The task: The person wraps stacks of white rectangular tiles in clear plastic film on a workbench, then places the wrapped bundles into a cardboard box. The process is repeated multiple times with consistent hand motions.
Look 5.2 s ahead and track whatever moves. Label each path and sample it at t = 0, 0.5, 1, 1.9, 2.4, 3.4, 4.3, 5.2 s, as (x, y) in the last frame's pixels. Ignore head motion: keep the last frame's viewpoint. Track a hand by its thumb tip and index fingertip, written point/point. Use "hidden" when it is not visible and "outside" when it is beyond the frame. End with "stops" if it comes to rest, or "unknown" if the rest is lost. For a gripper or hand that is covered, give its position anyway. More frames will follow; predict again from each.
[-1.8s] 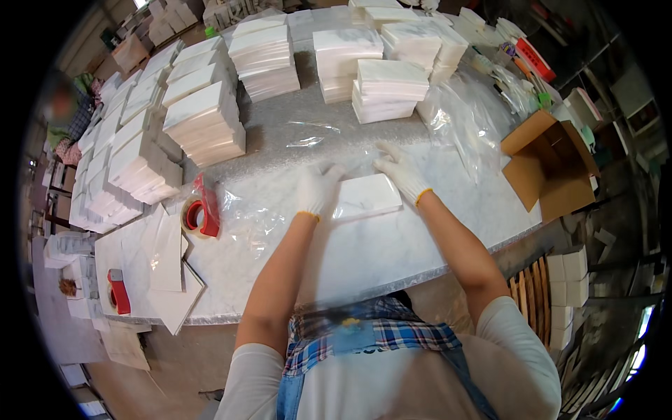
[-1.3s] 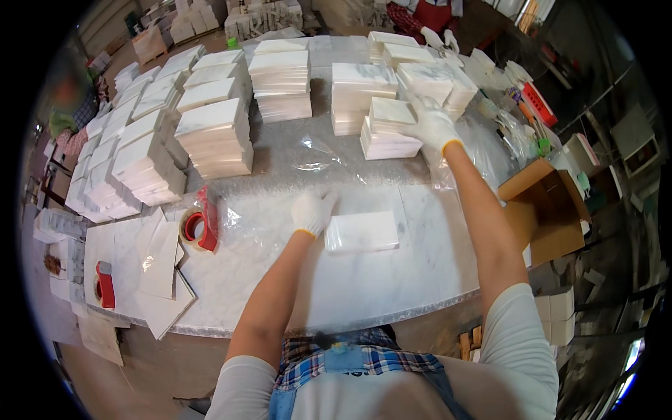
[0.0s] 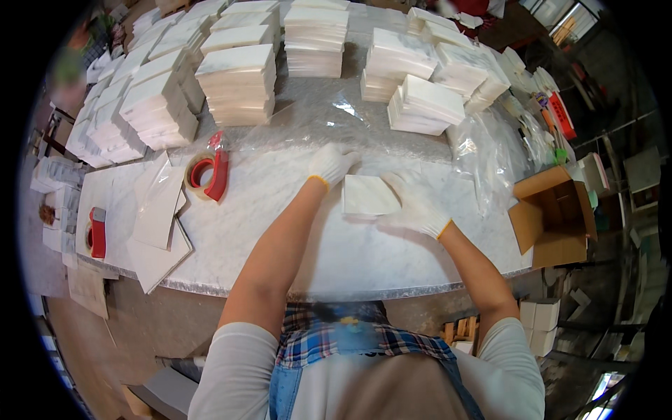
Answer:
white marble tile: (434, 98) (434, 98) (434, 98) (434, 98) (434, 98) (418, 105) (380, 194) (384, 193)
clear plastic film sheet: (344, 124) (379, 150) (403, 126) (386, 243) (388, 234) (388, 238) (386, 244) (386, 178)
left hand: (358, 157)/(356, 159) (376, 128)/(374, 132) (396, 95)/(400, 93) (378, 299)/(386, 294) (370, 296)/(386, 276) (378, 296)/(387, 277) (374, 302)/(378, 293) (383, 124)/(386, 126)
right hand: (382, 221)/(384, 175) (401, 160)/(413, 153) (426, 122)/(420, 113) (426, 237)/(417, 237) (423, 244)/(421, 243) (427, 133)/(439, 93) (397, 206)/(403, 164) (385, 220)/(402, 173)

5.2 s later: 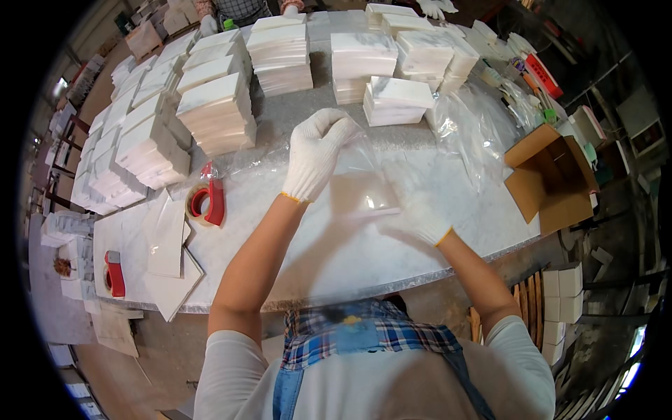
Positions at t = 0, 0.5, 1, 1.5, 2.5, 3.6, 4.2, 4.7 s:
stack of white marble tiles: (365, 202) (365, 202) (365, 202) (365, 202) (365, 202) (374, 191) (380, 188) (378, 185)
white marble tile with gray patch: (401, 91) (401, 91) (400, 87) (395, 89) (363, 185) (380, 184) (390, 184) (389, 177)
clear plastic film sheet: (362, 173) (366, 162) (366, 172) (366, 170) (360, 158) (373, 191) stops
left hand: (348, 123)/(352, 125) (342, 123)/(343, 125) (342, 151)/(338, 152) (341, 152)/(340, 151) (344, 149)/(342, 149) (351, 211)/(356, 202) (365, 204)/(363, 172) (351, 190)/(360, 167)
right hand: (376, 214)/(382, 165) (403, 150)/(399, 149) (405, 118)/(414, 100) (406, 111)/(407, 83) (374, 209)/(374, 155) (403, 203)/(397, 194) (403, 214)/(396, 202) (406, 207)/(401, 195)

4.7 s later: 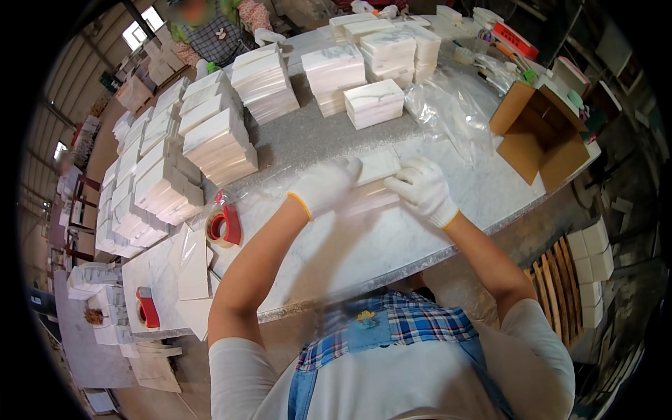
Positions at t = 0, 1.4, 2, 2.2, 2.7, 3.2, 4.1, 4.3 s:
stack of white marble tiles: (371, 178) (385, 183) (386, 185) (390, 209) (389, 209) (408, 207) (334, 231) (341, 227)
clear plastic film sheet: (371, 181) (381, 187) (393, 206) (386, 214) (385, 214) (404, 212) (323, 238) (332, 234)
left hand: (348, 189)/(352, 167) (357, 177)/(352, 175) (373, 226)/(333, 188) (374, 258)/(334, 199) (377, 259)/(338, 201) (397, 244)/(386, 192) (346, 261)/(299, 217) (346, 271)/(302, 218)
right hand: (400, 192)/(392, 182) (393, 152)/(389, 147) (407, 204)/(411, 175) (410, 232)/(416, 195) (415, 244)/(423, 196) (418, 237)/(416, 176) (336, 278)/(305, 205) (356, 269)/(342, 198)

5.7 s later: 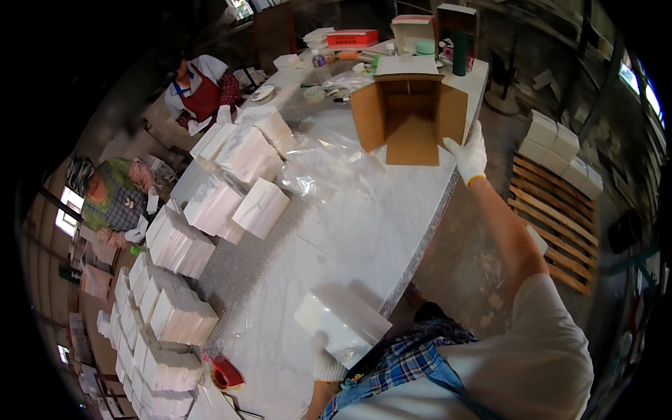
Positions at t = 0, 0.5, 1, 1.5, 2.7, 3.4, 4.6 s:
stack of white marble tiles: (342, 323) (349, 317) (346, 262) (366, 228) (406, 181) (408, 155) (399, 158)
clear plastic film sheet: (342, 323) (349, 317) (350, 264) (366, 228) (406, 181) (408, 155) (399, 158)
open cardboard box: (410, 110) (392, 128) (377, 182) (377, 173) (379, 179) (386, 148) (393, 149)
left hand: (320, 333)/(332, 314) (328, 324)/(339, 311) (333, 264)/(341, 250) (352, 234)/(362, 222) (413, 167)/(420, 169) (424, 144)/(423, 149) (213, 327)/(205, 322)
right hand: (449, 140)/(475, 121) (430, 163)/(439, 162) (423, 263)/(429, 249) (397, 115)/(399, 108) (401, 112)/(405, 106) (414, 95)/(414, 91) (477, 189)/(480, 177)

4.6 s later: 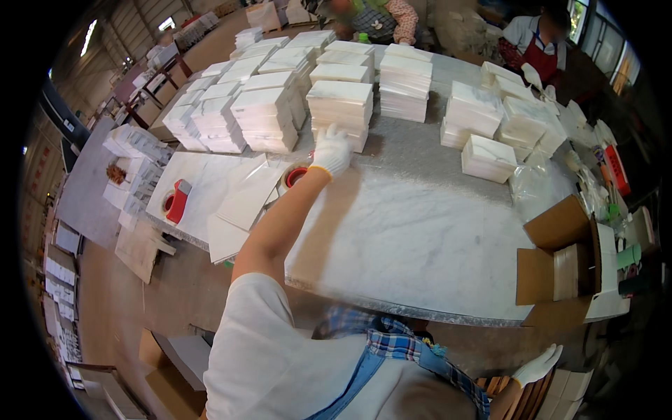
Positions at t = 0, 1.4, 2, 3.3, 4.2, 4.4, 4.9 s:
clear plastic film sheet: hidden (432, 252) (434, 259) (434, 270) (442, 260) (440, 263) (443, 268)
left hand: (350, 151)/(350, 140) (390, 210)/(384, 206) (388, 243)/(389, 228) (457, 224)/(456, 208) (448, 251)/(447, 246) (448, 252)/(448, 248) (451, 256)/(453, 248)
right hand: (555, 348)/(561, 345) (520, 233)/(519, 224) (531, 246)/(529, 241) (423, 362)/(419, 354) (476, 242)/(473, 230) (473, 265)/(470, 256) (473, 283)/(471, 274)

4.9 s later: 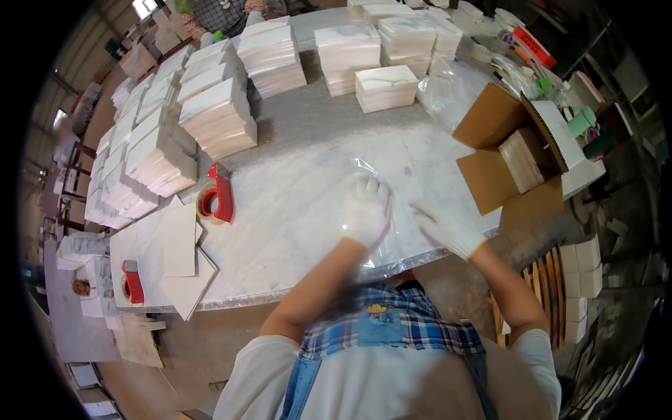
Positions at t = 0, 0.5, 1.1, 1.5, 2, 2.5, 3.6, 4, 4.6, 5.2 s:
white marble tile with dark vein: (385, 78) (385, 78) (385, 78) (385, 78) (385, 78) (385, 78) (375, 108) (358, 167) (361, 170) (365, 171)
left hand: (388, 199)/(386, 191) (393, 204)/(391, 197) (399, 193)/(379, 168) (388, 180)/(381, 169) (395, 191)/(386, 173) (402, 203)/(390, 180) (405, 205)/(392, 186) (407, 217)/(397, 202) stops
right hand: (422, 217)/(417, 208) (342, 173)/(345, 154) (390, 124)/(400, 116) (392, 211)/(413, 191) (402, 238)/(412, 216) (427, 223)/(427, 197) (388, 127)/(385, 92) (373, 183)/(364, 149) (369, 190)/(360, 153) (372, 145)/(380, 120)

